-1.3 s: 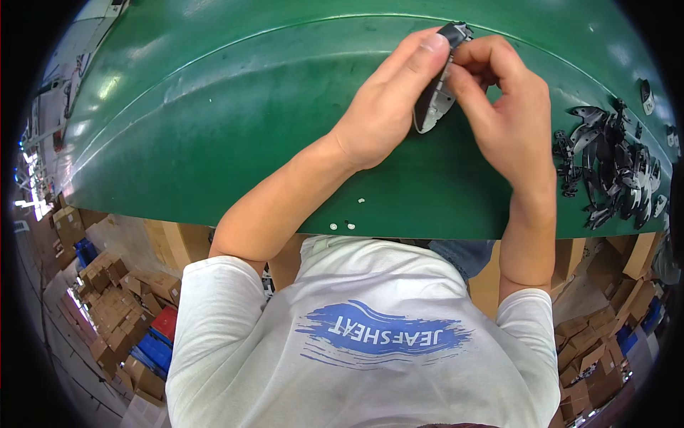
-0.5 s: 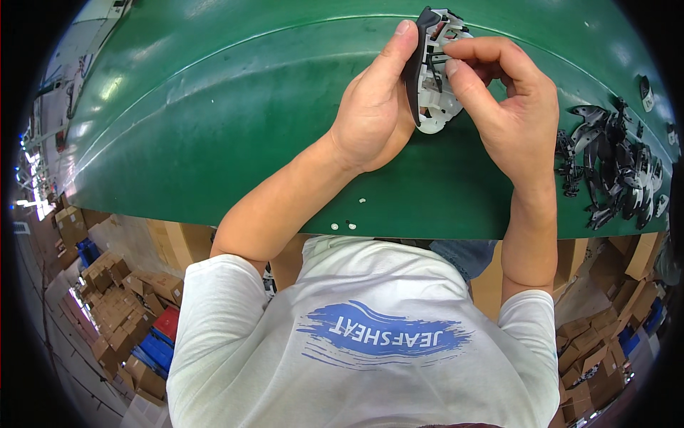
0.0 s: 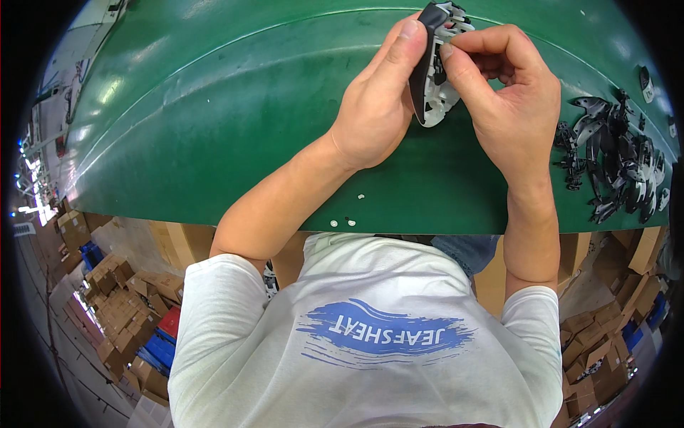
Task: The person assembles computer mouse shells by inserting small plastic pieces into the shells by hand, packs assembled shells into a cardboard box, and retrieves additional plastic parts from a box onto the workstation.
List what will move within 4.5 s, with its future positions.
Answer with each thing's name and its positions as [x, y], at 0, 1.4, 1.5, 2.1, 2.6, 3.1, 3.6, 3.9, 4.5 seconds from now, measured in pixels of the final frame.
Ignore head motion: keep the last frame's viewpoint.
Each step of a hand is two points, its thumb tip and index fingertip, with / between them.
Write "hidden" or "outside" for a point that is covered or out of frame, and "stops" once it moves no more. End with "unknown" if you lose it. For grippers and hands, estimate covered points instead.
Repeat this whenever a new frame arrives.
black and white mouse shell: [436, 66] [426, 37] [425, 38] [432, 49] [433, 44] [434, 42] [150, 215] [213, 272] [274, 282]
small black plastic insert: [439, 66] [423, 26] [421, 28] [422, 40] [425, 31] [427, 23] hidden hidden hidden
left hand: [397, 22]/[457, 24] [403, 51]/outside [403, 51]/outside [411, 53]/outside [416, 48]/outside [369, 5]/[442, 6] [134, 230]/[137, 204] [216, 269]/[207, 273] [285, 288]/[263, 281]
right hand: [448, 53]/[455, 44] [438, 60]/outside [436, 61]/outside [428, 58]/outside [437, 56]/outside [433, 45]/outside [540, 75]/[542, 55] [521, 53]/[523, 38] [506, 35]/[498, 18]

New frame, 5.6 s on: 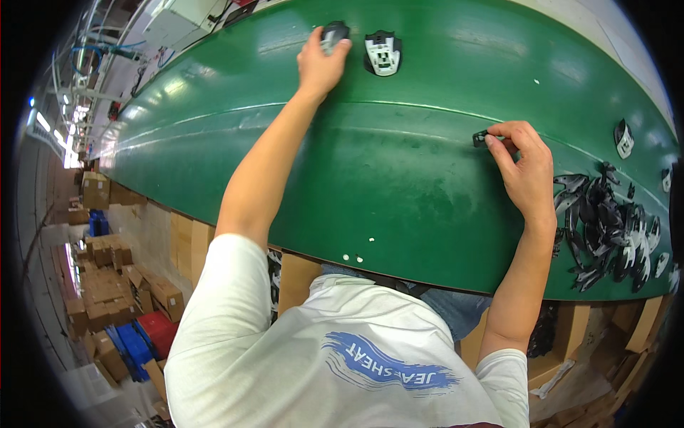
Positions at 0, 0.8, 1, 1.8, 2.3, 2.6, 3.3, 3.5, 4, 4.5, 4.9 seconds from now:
black and white mouse shell: [333, 37] [447, 150] [452, 154] [450, 142] [453, 135] [448, 144] [429, 192] [446, 191] [346, 171] [305, 276] [290, 318]
small black plastic insert: [481, 138] [452, 147] [453, 151] [442, 145] [441, 143] [436, 157] [422, 195] [437, 193] [314, 183] hidden hidden
left hand: [348, 43]/[322, 29] [430, 130]/[465, 127] [437, 135]/[468, 128] [433, 157]/[434, 116] [427, 154]/[431, 118] [434, 149]/[439, 124] [396, 142]/[440, 163] [414, 145]/[460, 162] [292, 151]/[326, 159] [225, 317]/[222, 320] [290, 321]/[276, 316]
right hand: [494, 140]/[496, 132] [467, 153]/[470, 145] [469, 154]/[469, 145] [445, 161]/[462, 110] [444, 156]/[458, 104] [444, 157]/[456, 101] [460, 139]/[427, 123] [485, 143]/[447, 134] [447, 144]/[433, 137] [468, 128]/[454, 118] [476, 126]/[464, 112]

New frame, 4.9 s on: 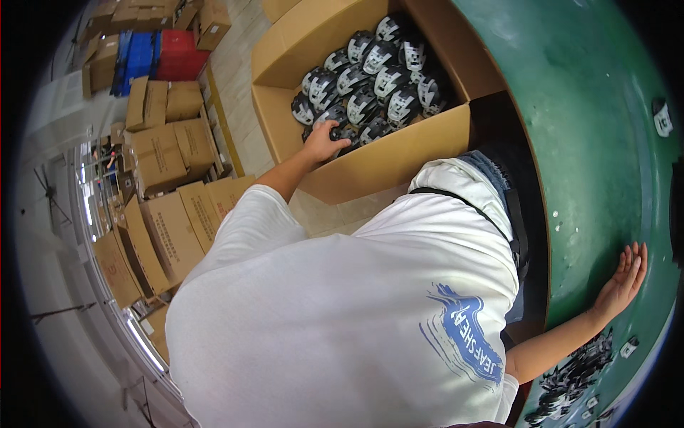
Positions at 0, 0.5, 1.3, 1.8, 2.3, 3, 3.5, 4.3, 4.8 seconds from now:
black and white mouse shell: hidden hidden hidden [642, 254] [644, 233] [642, 248] [639, 250] stops
small black plastic insert: hidden hidden hidden [618, 322] [653, 276] [646, 261] [646, 258] [645, 260] [644, 254]
left hand: [346, 139]/[335, 121] [393, 10]/[393, 2] unknown
right hand: [637, 263]/[641, 245] [621, 251]/[627, 235] [602, 340]/[603, 342] [614, 327]/[618, 326] [653, 275]/[658, 269] [646, 268]/[650, 265] [648, 263]/[649, 270] [645, 265]/[648, 272] [643, 267]/[654, 262]

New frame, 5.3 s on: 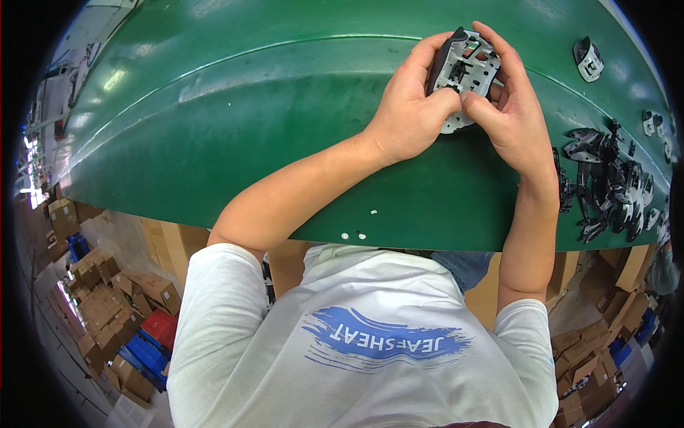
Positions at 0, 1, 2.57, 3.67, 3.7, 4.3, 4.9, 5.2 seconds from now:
black and white mouse shell: [588, 59] [588, 59] hidden [522, 15] [518, 14] [406, 22] [461, 48] [464, 58]
small black plastic insert: hidden hidden hidden [519, 158] [517, 158] [508, 106] [491, 51] [477, 58]
left hand: [455, 100]/[461, 38] [462, 79]/[460, 28] [229, 302]/[227, 303] [559, 46]/[545, 2] [545, 37]/outside [379, 8]/[426, 5] [435, 23]/[470, 19] [439, 32]/[486, 39]
right hand: [471, 94]/[475, 29] [472, 91]/[484, 21] [558, 157]/[559, 140] [526, 175]/[531, 161] [520, 171]/[523, 154] [468, 50]/[467, 22] [500, 53]/[503, 39] [485, 52]/[497, 46]

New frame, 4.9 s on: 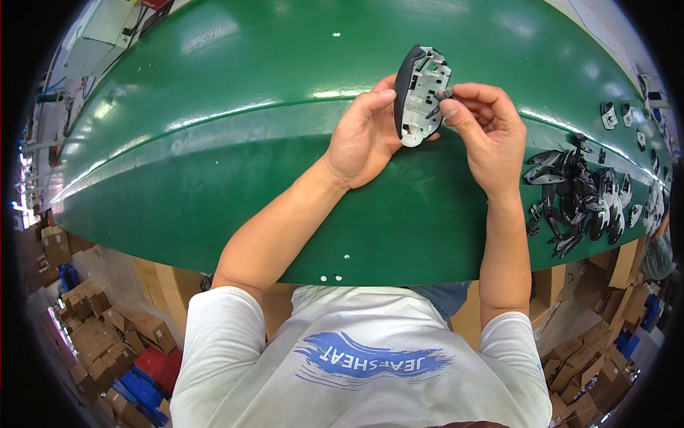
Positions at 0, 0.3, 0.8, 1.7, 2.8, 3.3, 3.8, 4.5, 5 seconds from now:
black and white mouse shell: [421, 95] [428, 111] [428, 117] [415, 113] [414, 118] [424, 123] [429, 135] [433, 138] [403, 210]
small black plastic insert: [439, 103] [426, 112] [425, 115] [416, 109] [417, 109] [427, 111] [434, 117] hidden hidden
left hand: [386, 86]/[421, 73] [390, 93]/[436, 90] [392, 96]/[440, 99] [409, 122]/[407, 86] [404, 114]/[404, 77] [406, 123]/[425, 77] [396, 98]/[445, 74] [420, 124]/[435, 74] [397, 192]/[402, 111]
right hand: [447, 104]/[451, 88] [433, 106]/[445, 97] [433, 106]/[445, 95] [430, 114]/[444, 73] [419, 120]/[445, 60] [447, 131]/[451, 59] [463, 132]/[460, 51] [446, 126]/[456, 52] [421, 153]/[435, 69]

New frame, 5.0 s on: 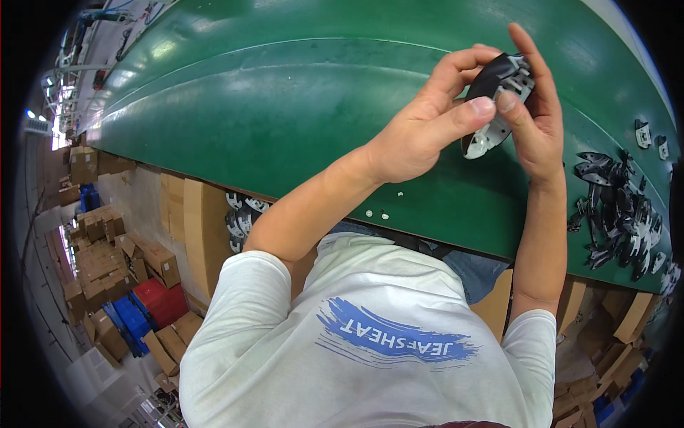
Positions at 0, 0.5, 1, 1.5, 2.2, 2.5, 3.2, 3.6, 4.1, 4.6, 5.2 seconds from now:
black and white mouse shell: [496, 105] [313, 122] [196, 219] [203, 222] [237, 227] [240, 202] hidden hidden hidden hidden hidden
black and white mouse shell: [642, 134] [642, 134] [642, 134] [642, 134] [642, 134] [642, 134] [642, 134] [642, 134] [631, 116] [552, 18] [496, 58]
small black plastic insert: hidden hidden hidden hidden [562, 171] [563, 171] hidden hidden hidden [485, 108] [506, 46]
left hand: [483, 106]/[490, 50] [331, 153]/[276, 80] [217, 223]/[166, 212] [215, 223]/[187, 218] [252, 229]/[228, 228] [255, 205]/[228, 198] [183, 152]/[163, 146] [507, 30]/[513, 4] [627, 128]/[633, 106] outside [464, 32]/[495, 33]
right hand: [502, 89]/[517, 31] [455, 109]/[443, 61] [535, 93]/[520, 61] [575, 180]/[580, 148] [552, 171]/[562, 155] [549, 166]/[563, 153] [497, 114]/[490, 81] [484, 126]/[476, 98] [480, 126]/[471, 123] [488, 116]/[482, 102] [523, 53]/[514, 38]

